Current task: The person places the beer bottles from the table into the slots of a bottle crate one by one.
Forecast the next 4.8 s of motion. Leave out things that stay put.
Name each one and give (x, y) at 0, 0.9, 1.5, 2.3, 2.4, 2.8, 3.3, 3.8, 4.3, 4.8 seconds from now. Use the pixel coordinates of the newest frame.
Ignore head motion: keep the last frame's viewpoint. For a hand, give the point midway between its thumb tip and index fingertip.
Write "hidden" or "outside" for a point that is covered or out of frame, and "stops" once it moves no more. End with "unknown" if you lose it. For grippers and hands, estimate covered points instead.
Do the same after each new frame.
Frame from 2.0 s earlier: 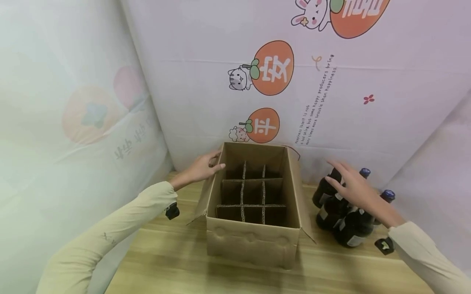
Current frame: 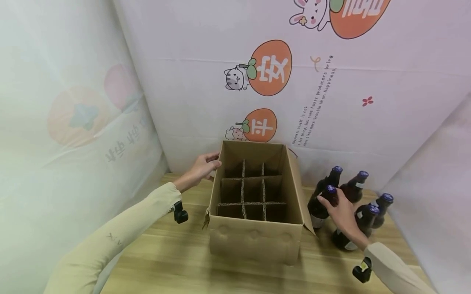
dark beer bottle with blue cap: (320, 209) (319, 207) (318, 202) (322, 191) (321, 189) (320, 176) (320, 152) (312, 144) (293, 137) (273, 139)
right hand: (331, 192) (332, 188) (330, 182) (335, 165) (335, 163) (334, 149) (336, 120) (327, 110) (302, 104) (280, 107)

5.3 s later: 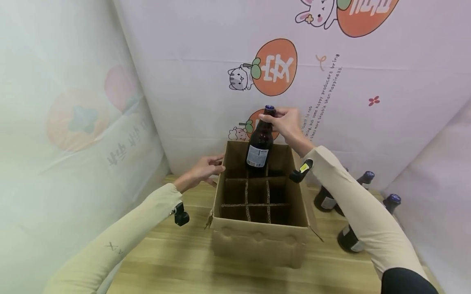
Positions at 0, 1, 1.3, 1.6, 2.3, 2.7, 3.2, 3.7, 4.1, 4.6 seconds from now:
dark beer bottle with blue cap: (260, 143) (241, 152) (242, 152) (239, 162) (236, 171) stops
right hand: (266, 114) (253, 124) (252, 125) (243, 143) (241, 169) (239, 166) (245, 155) (257, 145) (275, 134) (302, 135)

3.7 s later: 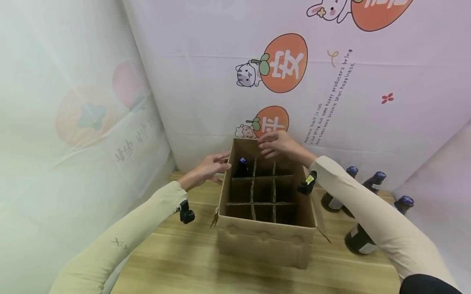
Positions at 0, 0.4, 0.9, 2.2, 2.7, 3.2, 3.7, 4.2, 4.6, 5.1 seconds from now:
dark beer bottle with blue cap: (334, 198) (334, 198) (334, 198) (334, 198) (332, 192) (323, 188) (326, 189) (328, 188) (332, 183) (327, 178)
right hand: (264, 144) (283, 133) (311, 134) (346, 162) (351, 168) (345, 170) (341, 170) (341, 170) (347, 161) (351, 150)

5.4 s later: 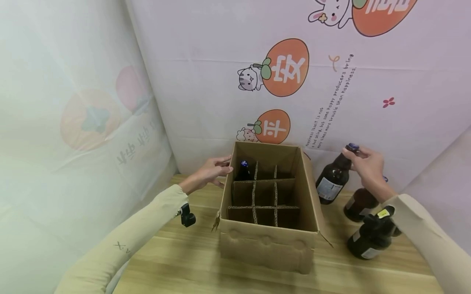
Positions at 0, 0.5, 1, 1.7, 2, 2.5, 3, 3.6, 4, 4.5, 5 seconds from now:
dark beer bottle with blue cap: (333, 178) (337, 163) (336, 145) (310, 134) (297, 138) (279, 145) (271, 155) (270, 163) (266, 168) stops
right hand: (350, 148) (352, 131) (356, 108) (325, 98) (313, 102) (291, 112) (283, 124) (277, 145) (275, 162) (270, 162) (271, 154)

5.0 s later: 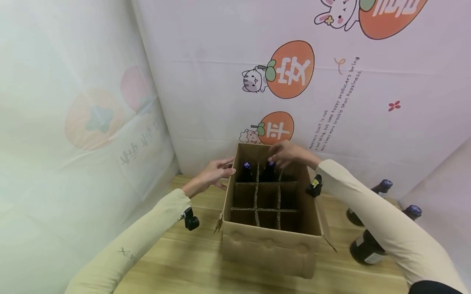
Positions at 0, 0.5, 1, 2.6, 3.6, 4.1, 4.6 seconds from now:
dark beer bottle with blue cap: (369, 246) (369, 246) (369, 246) (357, 229) (335, 205) (335, 202) (338, 198)
right hand: (275, 156) (290, 153) (309, 158) (366, 211) (350, 187) (349, 183) (354, 176)

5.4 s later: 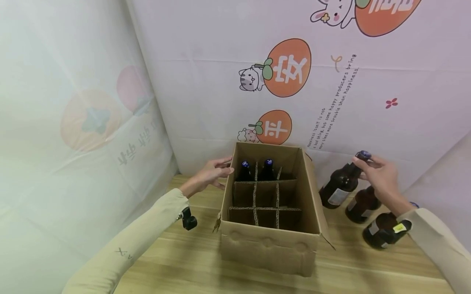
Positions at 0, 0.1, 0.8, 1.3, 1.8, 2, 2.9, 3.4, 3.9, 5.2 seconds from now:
dark beer bottle with blue cap: (341, 185) (342, 182) (342, 162) (327, 150) (300, 151) (286, 159) (268, 183) (267, 188) (265, 196) (266, 195)
right hand: (359, 158) (361, 154) (367, 128) (348, 112) (313, 113) (294, 122) (271, 159) (274, 169) (270, 188) (273, 182)

